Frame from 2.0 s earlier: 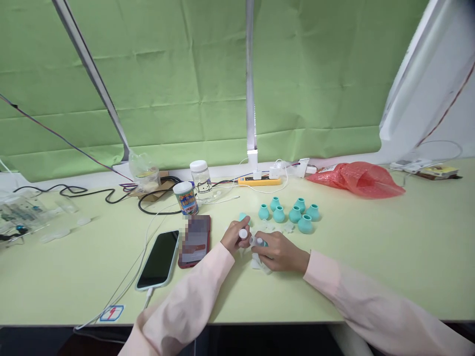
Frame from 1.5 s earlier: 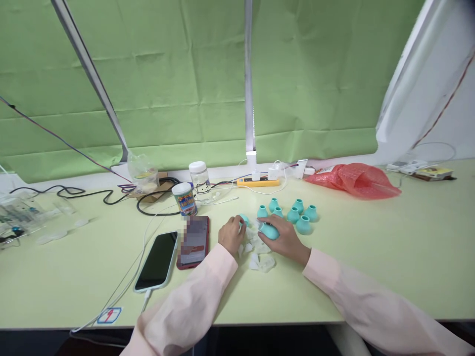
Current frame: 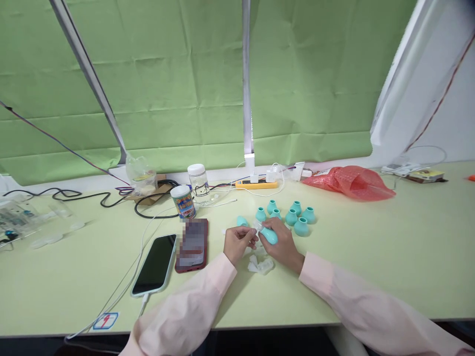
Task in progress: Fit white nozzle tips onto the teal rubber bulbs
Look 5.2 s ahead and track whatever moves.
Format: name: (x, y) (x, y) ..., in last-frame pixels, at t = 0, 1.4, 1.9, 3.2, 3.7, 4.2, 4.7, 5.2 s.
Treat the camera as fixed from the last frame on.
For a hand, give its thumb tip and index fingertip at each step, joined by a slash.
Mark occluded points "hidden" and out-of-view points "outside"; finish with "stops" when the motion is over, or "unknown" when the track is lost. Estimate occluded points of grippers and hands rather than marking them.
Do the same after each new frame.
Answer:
teal rubber bulb: (269, 235) (268, 236) (268, 231) (265, 237) (266, 232) (265, 235) (263, 249) (264, 252)
white nozzle tip: (257, 229) (257, 231) (253, 231) (256, 235) (252, 232) (250, 231) (251, 241) (246, 235)
left hand: (257, 231)/(258, 236) (256, 231)/(256, 234) (250, 234)/(251, 237) (253, 233)/(254, 236) (247, 235)/(250, 242) (245, 237)/(249, 234) (256, 234)/(254, 246) (256, 235)/(248, 254)
right hand: (263, 234)/(262, 229) (263, 233)/(259, 228) (264, 232)/(257, 229) (263, 233)/(259, 227) (265, 232)/(256, 228) (259, 234)/(254, 225) (254, 250)/(254, 244) (252, 258)/(253, 255)

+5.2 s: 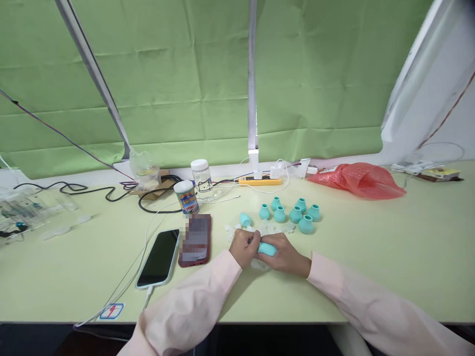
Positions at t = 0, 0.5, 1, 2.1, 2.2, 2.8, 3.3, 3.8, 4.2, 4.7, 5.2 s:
teal rubber bulb: (268, 249) (276, 235) (274, 272) (259, 201) (254, 194) (253, 204) stops
white nozzle tip: (249, 232) (243, 225) (242, 222) hidden hidden hidden hidden hidden hidden hidden hidden
left hand: (260, 232)/(252, 251) (240, 214)/(242, 232) (244, 226)/(245, 220) (239, 227)/(240, 222) (237, 228)/(239, 225) (250, 244)/(248, 243) (254, 235)/(258, 234) (258, 235)/(261, 233) (262, 235)/(258, 233) (260, 232)/(258, 228) (260, 231)/(260, 229)
right hand: (255, 255)/(257, 252) (264, 242)/(264, 237) (275, 291)/(268, 285) (252, 197)/(254, 191) (249, 193)/(253, 189) (264, 219)/(262, 216) (270, 231)/(266, 229) (265, 232)/(263, 224) stops

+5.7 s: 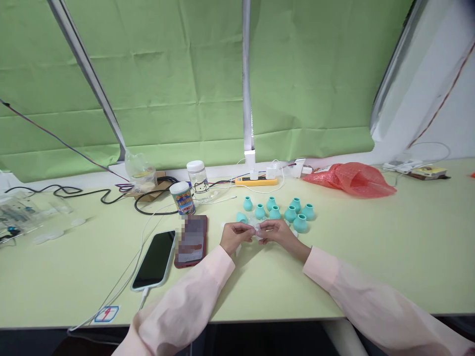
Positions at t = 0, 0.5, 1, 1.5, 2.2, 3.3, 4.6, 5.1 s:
teal rubber bulb: (241, 218) (241, 218) (241, 218) (241, 218) (242, 225) (245, 230) (247, 234) (249, 236)
left hand: (256, 232)/(255, 230) (257, 234)/(253, 229) (257, 234)/(256, 227) (240, 225)/(247, 212) (238, 223)/(243, 217) (258, 238)/(256, 228) (260, 242)/(256, 231) (260, 243)/(258, 232)
right hand: (258, 233)/(257, 230) (259, 232)/(255, 230) (260, 233)/(254, 230) (261, 229)/(258, 230) (266, 224)/(265, 221) (266, 230)/(265, 224) (265, 239)/(267, 234) (265, 238)/(267, 236)

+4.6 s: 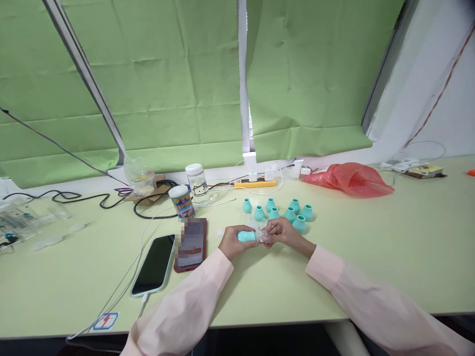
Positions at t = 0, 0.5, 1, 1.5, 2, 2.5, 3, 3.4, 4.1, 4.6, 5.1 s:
teal rubber bulb: (246, 236) (249, 239) (249, 238) (249, 239) (246, 234) (238, 229) (237, 229) (239, 229) (236, 233) (241, 248) (242, 253)
white nozzle tip: (261, 235) (262, 238) (262, 238) (262, 238) (259, 231) hidden hidden hidden (258, 228) (257, 243) (260, 249)
left hand: (260, 244)/(255, 233) (259, 245)/(258, 234) (260, 245)/(258, 234) (260, 244)/(258, 233) (256, 238)/(254, 228) (248, 229)/(245, 223) (247, 229)/(244, 223) (248, 230)/(245, 224) (246, 235)/(245, 235) (255, 251)/(256, 245) (258, 255)/(259, 251)
right hand: (265, 241)/(266, 236) (265, 241)/(267, 238) (264, 239)/(267, 238) (264, 237)/(266, 239) (265, 226)/(262, 227) (259, 240)/(256, 234) (259, 241)/(258, 241) (260, 239)/(259, 241) (267, 228)/(266, 225) (268, 244)/(262, 240) (271, 252)/(266, 249)

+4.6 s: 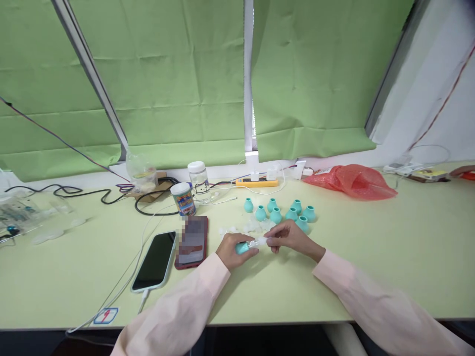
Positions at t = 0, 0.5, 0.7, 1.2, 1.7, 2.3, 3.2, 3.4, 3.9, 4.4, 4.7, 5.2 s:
teal rubber bulb: (243, 247) (244, 252) (244, 253) (243, 252) (243, 243) (220, 216) stops
white nozzle tip: (259, 242) (262, 248) (263, 249) (261, 248) (258, 237) (217, 207) stops
white nozzle tip: hidden hidden hidden hidden hidden hidden hidden hidden hidden (252, 230) (259, 237) (260, 239)
left hand: (257, 250)/(257, 245) (260, 255)/(261, 251) (260, 256)/(261, 253) (260, 255)/(262, 251) (259, 244)/(260, 247) (218, 212)/(217, 211) (218, 210)/(213, 204) (227, 219)/(226, 214) (229, 246)/(231, 245) (240, 229)/(242, 228) (256, 239)/(256, 237) (257, 240)/(261, 237)
right hand: (270, 243)/(264, 240) (273, 252)/(268, 249) (272, 252)/(268, 250) (271, 252)/(266, 252) (267, 240)/(261, 237) (258, 248)/(256, 245) (258, 245)/(253, 241) (255, 243)/(247, 236) (243, 240)/(233, 236) (252, 235)/(249, 227) (264, 238)/(258, 234) (263, 240)/(256, 237)

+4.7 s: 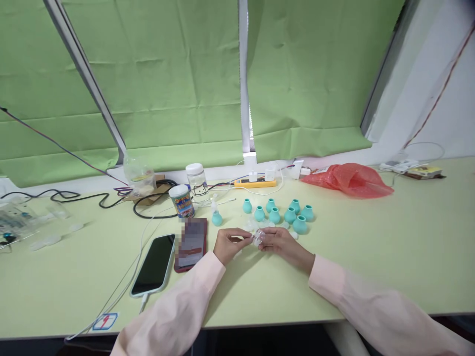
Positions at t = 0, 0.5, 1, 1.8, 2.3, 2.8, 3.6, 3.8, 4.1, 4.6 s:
white nozzle tip: (258, 237) (258, 240) (258, 237) (257, 238) (256, 242) (241, 229) (244, 233) stops
left hand: (255, 240)/(254, 238) (256, 241)/(259, 238) (255, 241)/(261, 234) (254, 237)/(255, 230) (256, 242)/(256, 240) (246, 231)/(244, 225) (251, 238)/(248, 231) stops
right hand: (262, 239)/(256, 234) (261, 241)/(255, 238) (262, 237)/(257, 237) (260, 245)/(255, 235) (259, 249)/(252, 237) (271, 238)/(266, 235) (277, 230)/(270, 226) (275, 229)/(270, 225) (272, 227)/(270, 212) (272, 222)/(269, 209)

